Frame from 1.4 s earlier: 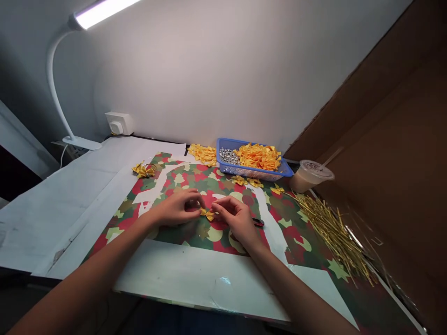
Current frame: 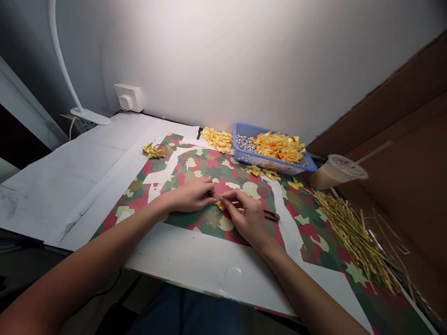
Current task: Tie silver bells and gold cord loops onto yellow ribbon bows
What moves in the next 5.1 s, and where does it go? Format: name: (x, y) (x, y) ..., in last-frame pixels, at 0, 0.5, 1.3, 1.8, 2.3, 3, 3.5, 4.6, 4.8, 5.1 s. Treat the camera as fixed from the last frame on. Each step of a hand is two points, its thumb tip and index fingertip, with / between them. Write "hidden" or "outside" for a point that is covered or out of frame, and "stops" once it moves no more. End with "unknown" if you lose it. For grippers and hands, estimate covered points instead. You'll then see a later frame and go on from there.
yellow ribbon bow: (220, 205) (220, 204) (229, 184) (228, 186) (222, 178) (229, 187) (220, 179) stops
thin gold cord: hidden hidden hidden hidden hidden hidden (229, 186) (243, 179) stops
left hand: (216, 200)/(212, 203) (217, 198)/(211, 203) (228, 182)/(225, 193) (229, 186)/(226, 195) (226, 179)/(218, 190) (231, 189)/(225, 198) (225, 181)/(221, 189) (221, 178)/(218, 183) stops
right hand: (222, 197)/(220, 204) (221, 198)/(220, 204) (229, 189)/(225, 191) (228, 190)/(223, 195) (227, 189)/(223, 194) (228, 189)/(224, 193) (235, 189)/(232, 196) (293, 182)/(283, 195) (293, 184)/(288, 193) (296, 182)/(292, 191)

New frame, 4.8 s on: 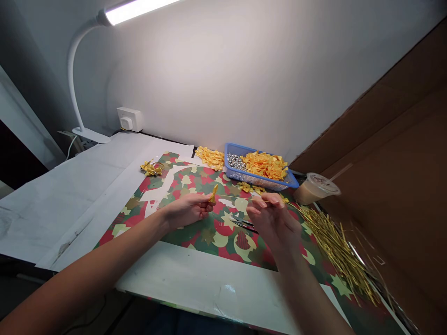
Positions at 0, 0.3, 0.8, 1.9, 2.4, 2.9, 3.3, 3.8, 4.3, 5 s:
yellow ribbon bow: (213, 195) (214, 195) (215, 191) (215, 189) (218, 194) (220, 208) (220, 210) (205, 195) (203, 190) (203, 190)
plastic drink cup with straw: (314, 189) (314, 189) (314, 189) (314, 189) (314, 189) (314, 189) (314, 189) (314, 189) (314, 189) (330, 171)
thin gold cord: (235, 197) (236, 197) (230, 201) (227, 203) (230, 205) (231, 207) (232, 205) (204, 219) (204, 224) (204, 224)
left hand: (216, 196)/(214, 201) (218, 196)/(214, 201) (216, 192)/(215, 197) (217, 195)/(212, 193) (216, 194)/(218, 192) (223, 206)/(215, 210) (220, 205)/(212, 213) (202, 191)/(196, 197) (198, 186)/(193, 193) (199, 186)/(193, 193)
right hand: (277, 203)/(275, 210) (280, 201)/(278, 208) (261, 203)/(262, 212) (256, 210)/(256, 220) (260, 209)/(256, 218) (266, 204)/(258, 211) (276, 192)/(256, 188) (214, 249)/(206, 255) (313, 176)/(332, 173) (317, 167)/(363, 162)

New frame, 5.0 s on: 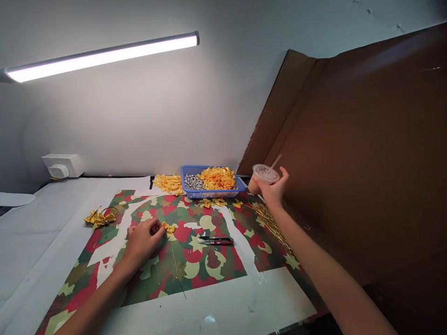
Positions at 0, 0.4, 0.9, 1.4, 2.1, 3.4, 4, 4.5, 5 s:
plastic drink cup with straw: (263, 180) (248, 219) (233, 273) outside outside hidden (264, 183) (257, 188) (252, 193)
right hand: (253, 179)/(278, 168) (239, 230)/(256, 195) unknown

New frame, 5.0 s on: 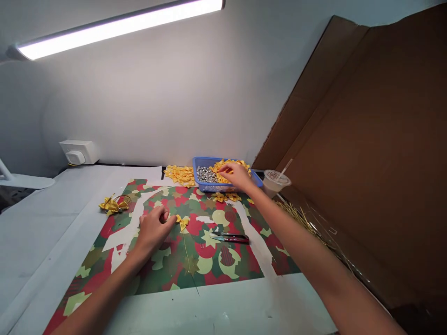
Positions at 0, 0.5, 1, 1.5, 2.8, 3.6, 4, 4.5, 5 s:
small silver bell: hidden hidden (199, 222) (205, 233) (206, 234) (206, 232) (210, 226) (208, 229) (205, 235)
thin gold cord: (189, 261) (189, 261) (189, 261) (189, 261) (188, 235) (188, 232) (192, 229) (196, 226) (197, 233)
left hand: (172, 216)/(164, 221) (170, 217)/(167, 222) (178, 215)/(176, 218) (180, 219)/(183, 218) (195, 281)/(194, 284) (194, 265)/(192, 272) (188, 241)/(185, 250) (186, 226)/(187, 233) (190, 229)/(189, 235)
right hand: (218, 170)/(218, 167) (196, 171)/(196, 169) (201, 218)/(200, 216) (207, 233)/(204, 232) (207, 237)/(207, 232) (208, 231)/(207, 229) (212, 224)/(211, 222) (210, 228)/(209, 223) (207, 233)/(205, 223)

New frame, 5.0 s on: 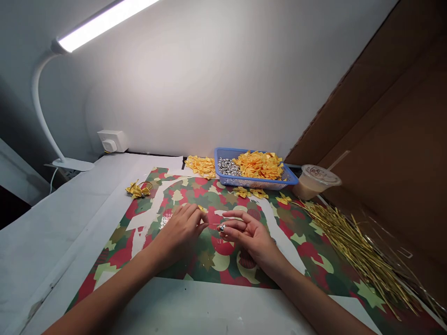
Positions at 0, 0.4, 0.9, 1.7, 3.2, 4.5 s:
yellow ribbon bow: (203, 213) (204, 214) (203, 218) (202, 224) (219, 226) (225, 237)
small silver bell: (221, 228) (220, 229) (218, 232) (209, 233) (219, 234) (224, 244)
thin gold cord: (212, 224) (213, 227) (214, 230) (224, 224) (243, 220) (246, 228)
left hand: (205, 219)/(204, 225) (206, 220)/(206, 227) (210, 226)/(210, 234) (195, 215)/(192, 215) (216, 229)/(217, 232) (222, 234)/(224, 233)
right hand: (224, 226)/(222, 215) (223, 228)/(220, 216) (222, 231)/(221, 232) (243, 222)/(239, 225) (271, 209)/(270, 213) (265, 210)/(262, 212)

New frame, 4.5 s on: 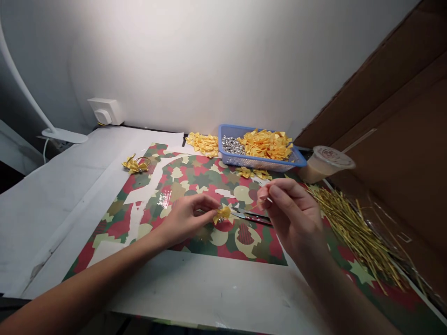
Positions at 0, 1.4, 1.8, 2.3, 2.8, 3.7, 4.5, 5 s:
yellow ribbon bow: (223, 214) (217, 206) (215, 208) (216, 208) (216, 206) (223, 205) (227, 211) (226, 211)
small silver bell: (221, 221) (217, 213) (216, 214) (216, 215) (214, 214) (215, 210) (220, 217) (220, 216)
thin gold cord: (245, 206) (221, 216) (219, 217) (219, 219) (219, 220) (222, 220) (230, 199) (249, 189)
left hand: (219, 211)/(221, 210) (215, 205)/(213, 202) (211, 205)/(207, 208) (213, 207)/(202, 213) (211, 204)/(198, 209) (206, 205)/(204, 217) (205, 211)/(206, 226) (201, 209)/(204, 224)
right hand: (270, 187)/(266, 189) (221, 209)/(223, 214) (221, 209)/(221, 215) (221, 208)/(220, 215) (223, 209)/(226, 221) (226, 197)/(224, 202) (236, 186)/(237, 190) (273, 169)/(273, 171)

